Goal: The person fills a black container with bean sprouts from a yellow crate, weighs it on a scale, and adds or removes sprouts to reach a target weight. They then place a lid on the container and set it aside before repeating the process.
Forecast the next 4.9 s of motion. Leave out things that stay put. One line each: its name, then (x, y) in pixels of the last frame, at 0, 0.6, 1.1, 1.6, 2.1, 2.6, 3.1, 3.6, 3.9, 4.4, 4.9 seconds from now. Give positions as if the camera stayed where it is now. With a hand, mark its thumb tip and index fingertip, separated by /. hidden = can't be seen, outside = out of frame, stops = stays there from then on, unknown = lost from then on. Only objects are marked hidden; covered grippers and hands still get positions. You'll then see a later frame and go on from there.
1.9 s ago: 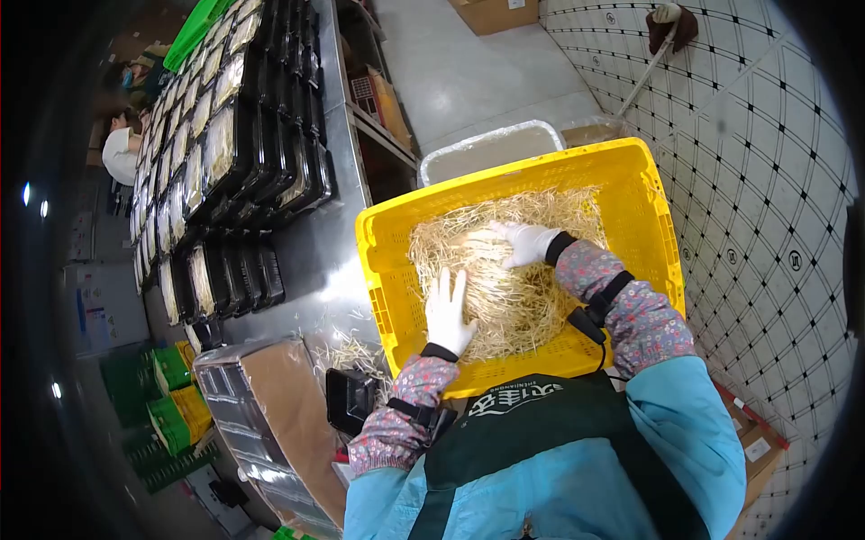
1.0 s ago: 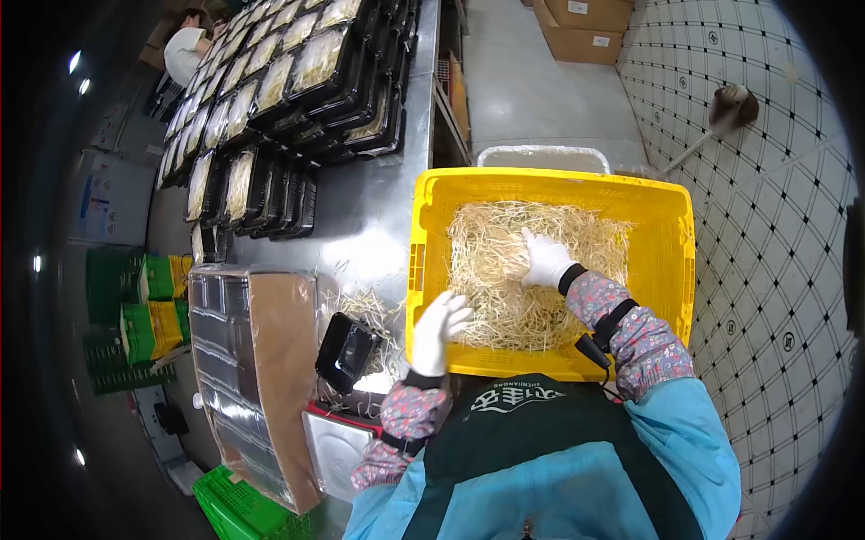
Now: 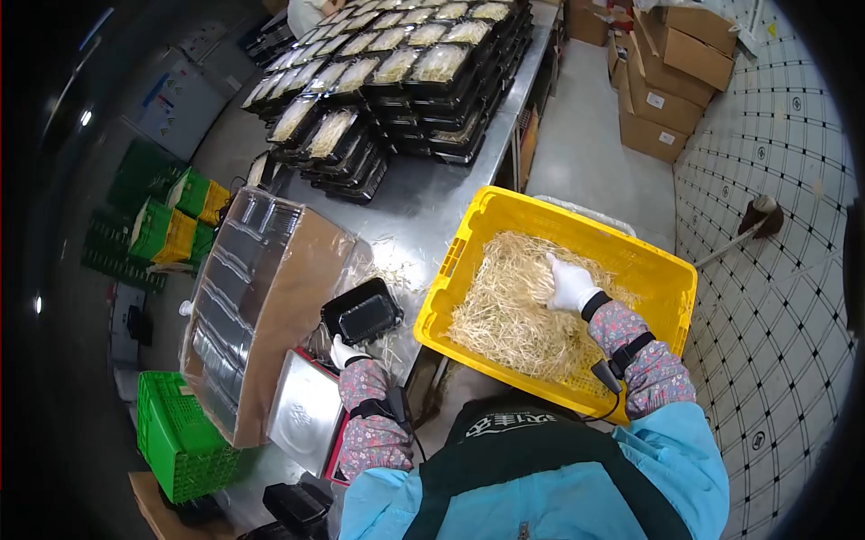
black plastic tray: (362, 312) (301, 345) (286, 411) stops
bunch of bean sprouts: (542, 279) (389, 358) (283, 403) (280, 413) stops
left hand: (338, 333)/(339, 335) (305, 366)/(277, 352) (276, 431)/(254, 422) (277, 421)/(264, 411) (278, 424)/(267, 413) (246, 468)/(239, 459) (264, 466)/(257, 456) (277, 427)/(265, 419) (284, 426)/(275, 417) (251, 454)/(239, 448) (287, 413)/(277, 403)
right hand: (551, 304)/(551, 254) (318, 361)/(298, 338) (296, 429)/(275, 420) (298, 393)/(283, 383) (275, 363)/(277, 357) (338, 345)/(332, 324) (330, 388)/(340, 382) (272, 414)/(273, 397) (266, 385)/(272, 378) (331, 324)/(326, 303) (285, 415)/(274, 396)

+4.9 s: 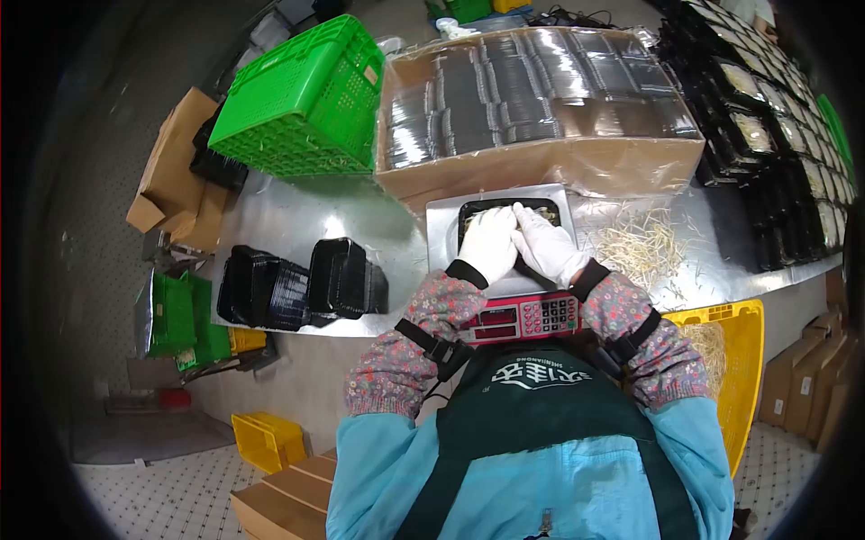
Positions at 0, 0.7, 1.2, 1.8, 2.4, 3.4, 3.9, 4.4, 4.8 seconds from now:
left hand: (514, 236)/(517, 216) (499, 243)/(498, 218) (501, 243)/(498, 221) (500, 242)/(499, 220) (488, 239)/(476, 208) (527, 259)/(513, 206) (528, 251)/(529, 211) (532, 250)/(518, 207) (547, 255)/(534, 212)
right hand: (513, 236)/(519, 205) (549, 254)/(550, 236) (595, 222)/(599, 210) (571, 211)/(574, 210) (609, 230)/(610, 225) (614, 217)/(621, 220) (501, 248)/(525, 206) (650, 111)/(662, 98) (669, 116)/(667, 113)

